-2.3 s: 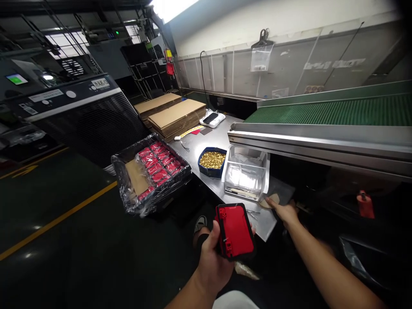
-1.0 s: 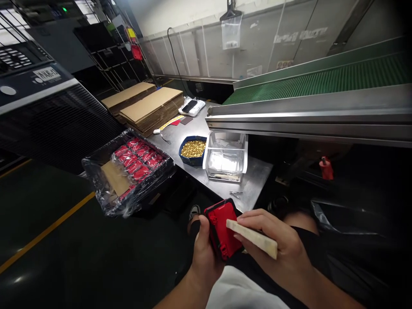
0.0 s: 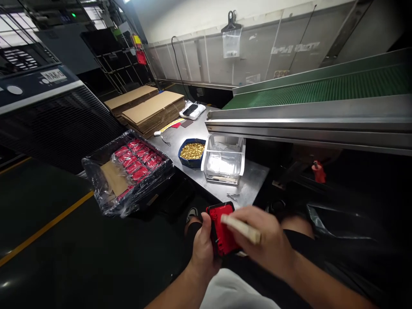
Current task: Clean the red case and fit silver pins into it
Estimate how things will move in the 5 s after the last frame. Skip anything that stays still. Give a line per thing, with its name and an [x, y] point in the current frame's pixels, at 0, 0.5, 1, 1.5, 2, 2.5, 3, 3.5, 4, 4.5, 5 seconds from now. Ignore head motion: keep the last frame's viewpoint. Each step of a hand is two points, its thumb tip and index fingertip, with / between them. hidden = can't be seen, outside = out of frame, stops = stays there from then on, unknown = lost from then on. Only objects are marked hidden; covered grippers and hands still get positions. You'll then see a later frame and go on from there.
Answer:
red and black plastic case: [221, 228] [225, 230] [222, 231] [223, 226] [223, 239] [228, 254] [223, 256] [223, 256] [227, 260] [231, 265] [231, 270]
beige half-round sponge: [241, 227] [269, 204] [250, 182] stops
silver nail clipper: [233, 197] [233, 197] [233, 197] [233, 197] [233, 197] [233, 197] [233, 197] [239, 200] [251, 205] [256, 241] [255, 251]
left hand: [205, 212]/[228, 217] [199, 212]/[233, 215] [200, 212]/[227, 217] [229, 258]/[215, 202] [238, 290]/[208, 207] [246, 301]/[222, 219] [226, 263]/[224, 231] [223, 263]/[224, 228] [232, 271]/[229, 230] [225, 271]/[233, 233] [224, 276]/[234, 238]
right hand: [237, 228]/[234, 221] [255, 201]/[262, 194] [246, 184]/[255, 178] [235, 230]/[231, 206] [239, 248]/[232, 215] [244, 212]/[234, 214] [235, 199]/[235, 193] [239, 201]/[239, 200] [250, 206]/[249, 196] [262, 251]/[256, 233] [261, 257]/[254, 241]

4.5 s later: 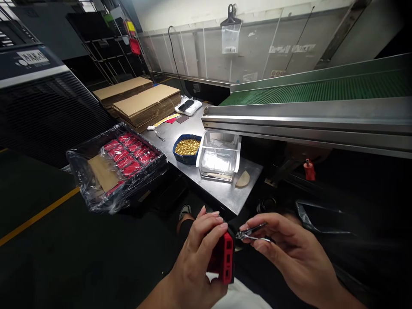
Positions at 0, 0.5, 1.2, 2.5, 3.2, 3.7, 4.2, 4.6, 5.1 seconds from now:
red and black plastic case: [224, 257] [224, 263] [225, 263] hidden [212, 270] [210, 277] [208, 285] [211, 289] [215, 289]
silver nail clipper: [251, 233] hidden [236, 249] [231, 203] [239, 218] [214, 239] [195, 256] stops
left hand: [218, 264]/[227, 226] [217, 269]/[228, 232] [212, 276]/[228, 230] unknown
right hand: [256, 243]/[251, 226] [254, 250]/[249, 234] [257, 254]/[248, 235] [235, 204]/[238, 199] [242, 215]/[243, 208] [224, 242]/[221, 235] [211, 264]/[207, 263] [211, 265]/[209, 268] [215, 262]/[213, 267]

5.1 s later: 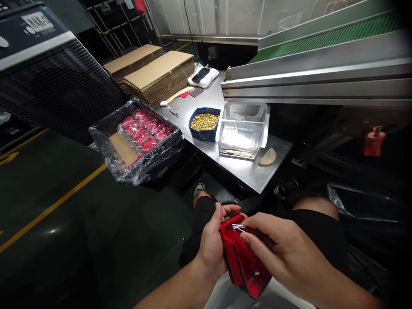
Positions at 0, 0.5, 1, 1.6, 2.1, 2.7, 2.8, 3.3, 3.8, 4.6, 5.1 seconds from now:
red and black plastic case: [243, 260] [237, 250] [241, 249] [245, 262] [248, 266] [251, 271] [251, 272] [252, 275] [240, 242] [264, 240] [264, 234]
silver nail clipper: [239, 227] [233, 231] [238, 232] [234, 231] [236, 232] [239, 233] [238, 234] [240, 236] [270, 252] [269, 205] [287, 191]
left hand: [218, 203]/[237, 210] [214, 203]/[232, 206] [214, 204]/[232, 205] [216, 202]/[238, 210] [223, 205]/[241, 215] [224, 204]/[245, 216] [225, 204]/[246, 218] [228, 206]/[249, 220] [215, 203]/[235, 213] [268, 248]/[263, 220] [277, 259]/[251, 222]
right hand: [245, 236]/[242, 239] [238, 237]/[236, 243] [244, 236]/[243, 246] [247, 237]/[232, 225] [248, 235]/[237, 231] [250, 239]/[238, 231] [251, 239]/[237, 231] [253, 239]/[240, 231] [267, 260]/[262, 241] [273, 199]/[264, 214] [290, 189]/[276, 199]

